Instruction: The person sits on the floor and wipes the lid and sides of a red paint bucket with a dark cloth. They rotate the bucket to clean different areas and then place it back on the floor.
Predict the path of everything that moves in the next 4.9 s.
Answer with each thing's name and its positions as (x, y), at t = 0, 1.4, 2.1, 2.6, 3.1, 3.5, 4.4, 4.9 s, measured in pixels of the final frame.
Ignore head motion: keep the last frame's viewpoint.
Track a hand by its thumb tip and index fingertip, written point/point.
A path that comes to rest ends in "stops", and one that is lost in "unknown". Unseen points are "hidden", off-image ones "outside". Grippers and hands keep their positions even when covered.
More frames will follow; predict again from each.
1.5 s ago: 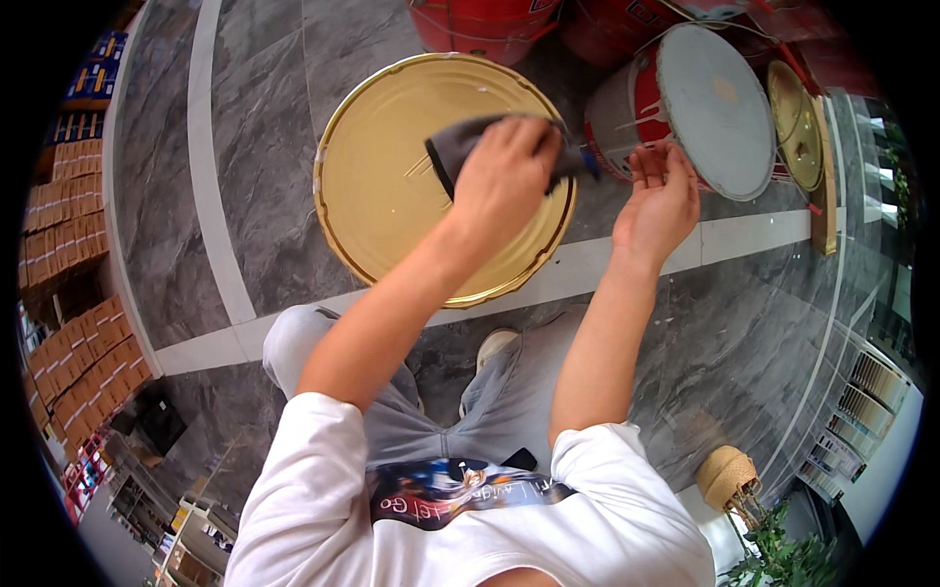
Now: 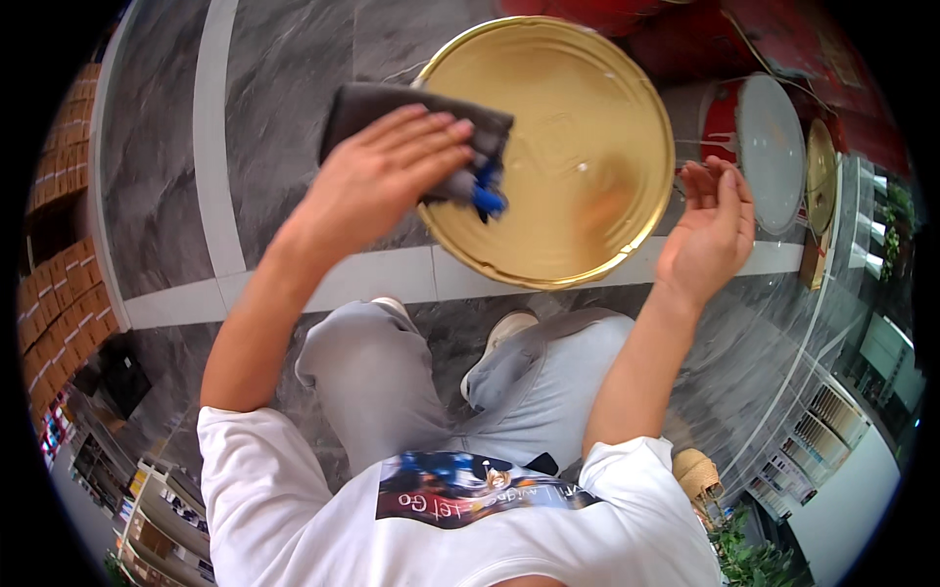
dark grey and blue cloth: (419, 144) (456, 64) (467, 40) (427, 157) (411, 197) (428, 214) (387, 193) (391, 219)
left hand: (425, 177)/(467, 148) (455, 77)/(468, 66) (468, 56)/(480, 47) (438, 162)/(434, 148) (398, 181)/(418, 180) (418, 200)/(429, 195) (391, 224)/(420, 218) (383, 144)/(399, 151)
right hand: (727, 176)/(721, 163) (437, 225)/(432, 216) (414, 286)/(406, 276) (405, 357)/(387, 341) (412, 408)/(396, 393) (431, 392)/(413, 366) (403, 250)/(379, 209) (437, 266)/(412, 233)

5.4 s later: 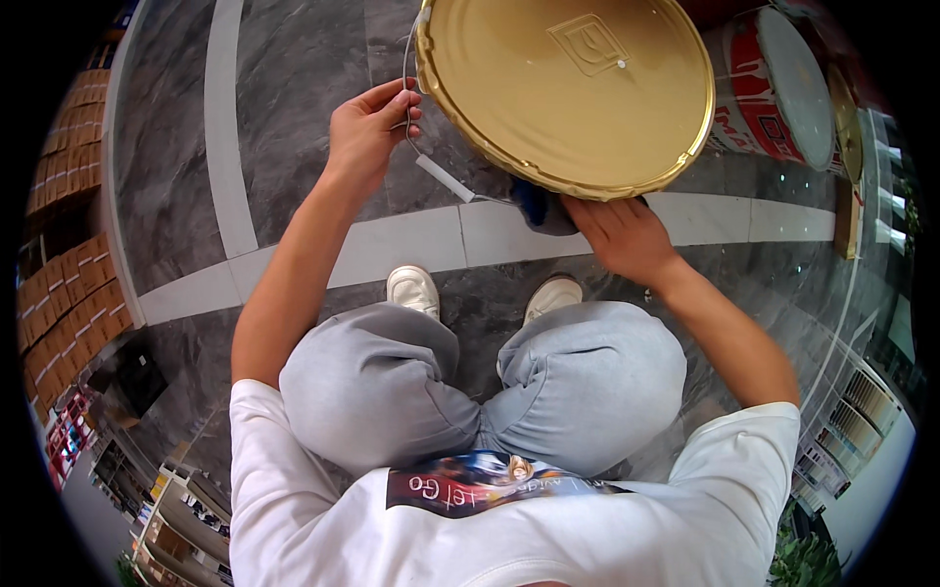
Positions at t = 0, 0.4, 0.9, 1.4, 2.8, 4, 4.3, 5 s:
dark grey and blue cloth: (549, 208) (478, 186) (586, 205) (637, 213) (639, 105) (639, 74) (578, 125) (587, 119)
left hand: (405, 92)/(413, 83) (422, 122)/(414, 97) (413, 131)/(399, 99) (411, 130)/(399, 100) (633, 251)/(660, 245) (625, 225)/(637, 210) (632, 217)/(642, 203) (627, 175)/(667, 144)
right hand: (590, 224)/(564, 191) (508, 225)/(485, 183) (603, 209)/(578, 189) (648, 223)/(640, 201) (638, 117)/(634, 92) (642, 91)/(633, 65) (593, 114)/(581, 106) (590, 121)/(578, 115)

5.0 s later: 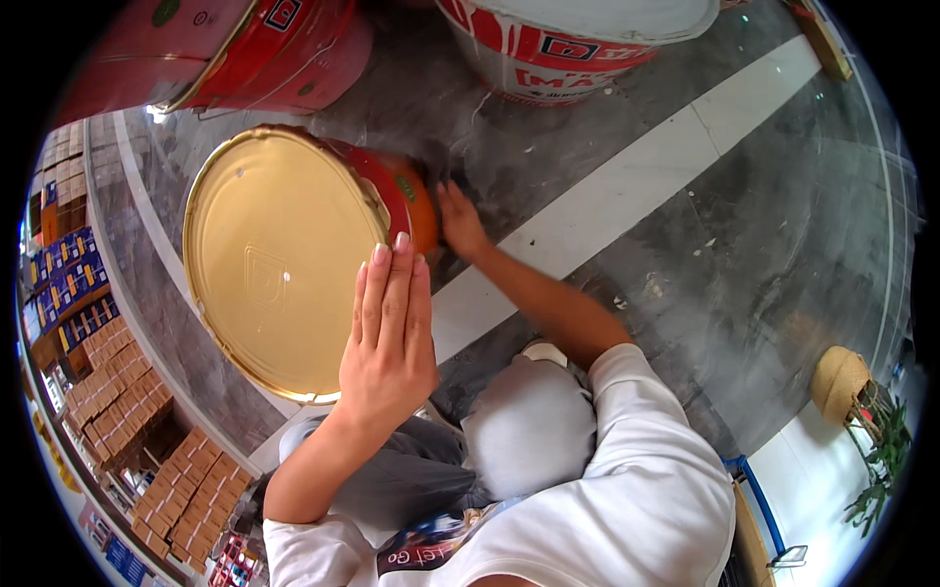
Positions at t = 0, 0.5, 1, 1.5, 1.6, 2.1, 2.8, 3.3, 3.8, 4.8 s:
dark grey and blue cloth: (438, 183) (387, 147) (394, 195) (414, 181) (409, 178) (434, 223) (426, 191) (435, 265) (442, 216) (428, 182)
left hand: (408, 314)/(412, 259) (404, 320)/(410, 260) (399, 313)/(411, 261) (370, 349)/(378, 341) (367, 349)/(378, 342) (349, 339)/(368, 323) (352, 342)/(374, 326) (371, 345)/(387, 330) stops
right hand: (437, 187)/(431, 182) (392, 149)/(379, 146) (406, 232)/(397, 183) (424, 206)/(420, 175) (417, 196)/(396, 164) (438, 215)/(431, 194) (430, 220)/(425, 182) (439, 247)/(450, 215) (431, 258)/(428, 215) (425, 203)/(410, 165)

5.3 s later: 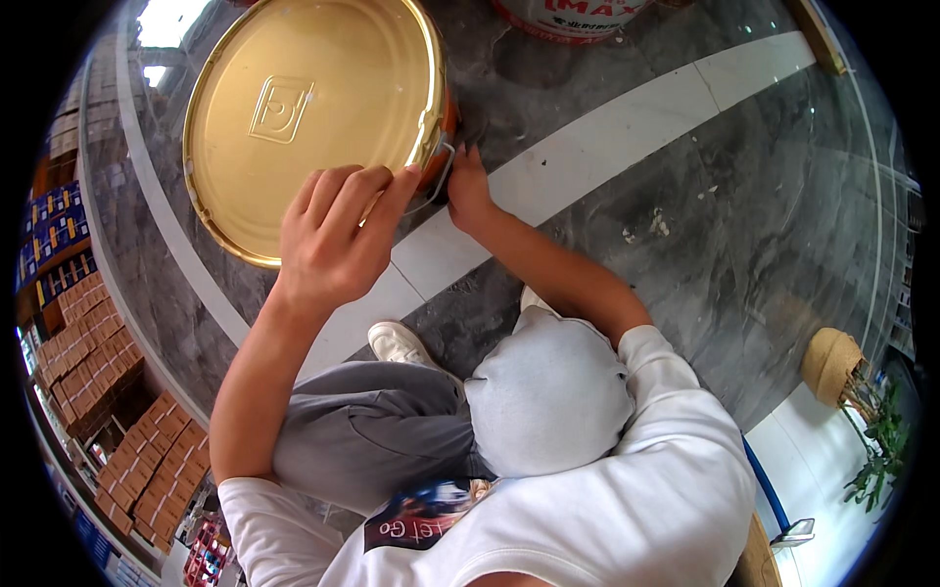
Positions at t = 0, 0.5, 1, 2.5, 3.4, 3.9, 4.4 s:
dark grey and blue cloth: (451, 164) (479, 159) (488, 198) (465, 169) (414, 216) (411, 216) (393, 211)
red paint bucket with gold lid and wire handle: (317, 120) (317, 120) (323, 125) (326, 143) stops
left hand: (387, 203)/(409, 166) (409, 324)/(416, 308) (302, 267)/(314, 241) (345, 313)/(317, 324) (416, 308)/(420, 297) (416, 312)/(420, 299) (404, 301)/(407, 286)
right hand: (460, 146)/(457, 136) (498, 137)/(485, 134) (505, 166)/(481, 144) (450, 204)/(437, 188) (426, 224)/(410, 214) (415, 221)/(403, 214) (422, 220)/(392, 215)

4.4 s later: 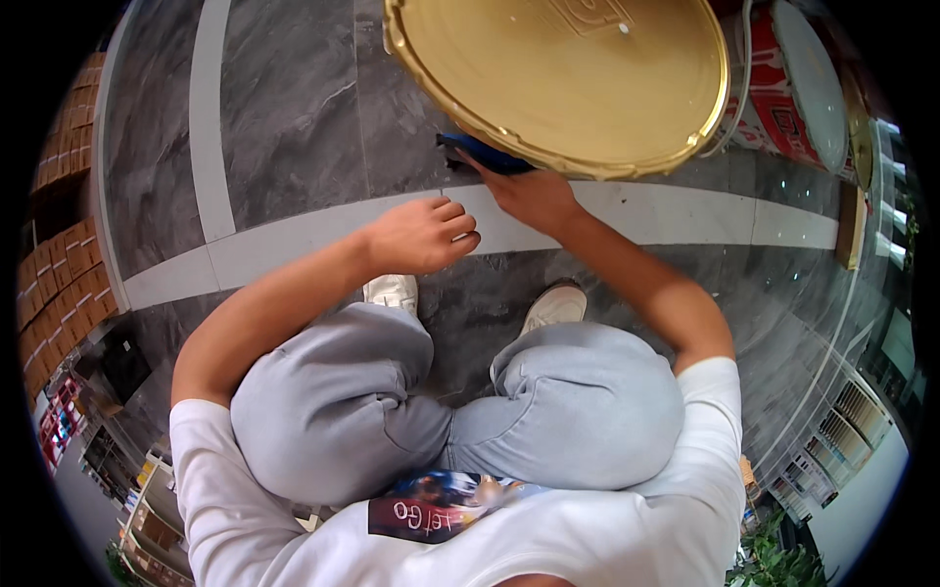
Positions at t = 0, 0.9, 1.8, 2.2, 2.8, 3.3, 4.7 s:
dark grey and blue cloth: (482, 154) (479, 143) (438, 93) (439, 83) (453, 94) (437, 57) (444, 77)
left hand: (454, 246)/(470, 233) (504, 198)/(462, 132) (447, 97)/(456, 86) (441, 87)/(462, 73) (462, 106)/(468, 88) (436, 54)/(455, 45) (438, 70)/(463, 62)
right hand: (503, 180)/(478, 158) (509, 207)/(491, 175) (530, 277)/(535, 270) (520, 281)/(526, 273) (514, 272)/(518, 263) (513, 265)/(512, 259) (521, 260)/(514, 255)

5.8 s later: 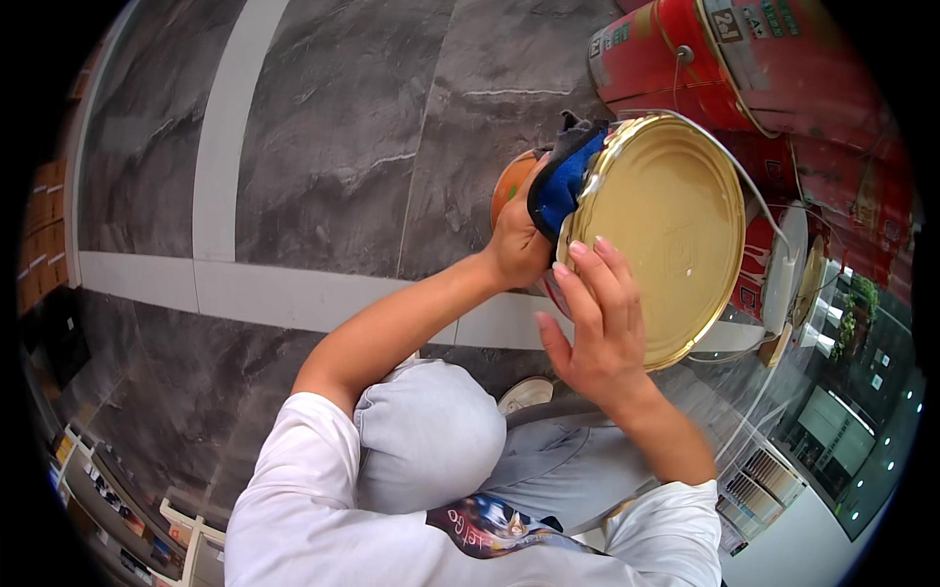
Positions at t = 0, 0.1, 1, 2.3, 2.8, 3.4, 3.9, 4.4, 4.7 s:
dark grey and blue cloth: (566, 173) (563, 163) (525, 155) (503, 187) (529, 180) (516, 204) (505, 236) (513, 274) (531, 304)
left hand: (557, 204)/(579, 188) (553, 178)/(573, 168) (526, 162)/(540, 158) (508, 203)/(520, 186) (525, 207)/(536, 182) (528, 249)/(538, 216) (516, 250)/(525, 232) (516, 246)/(527, 241) (530, 274)/(543, 272)
right hand: (548, 311)/(564, 265) (544, 297)/(572, 244) (549, 309)/(553, 265) (554, 305)/(550, 266) (549, 299)/(569, 241) (624, 343)/(628, 319) (649, 387)/(656, 373) (652, 390)/(656, 389) (529, 351)/(531, 325)

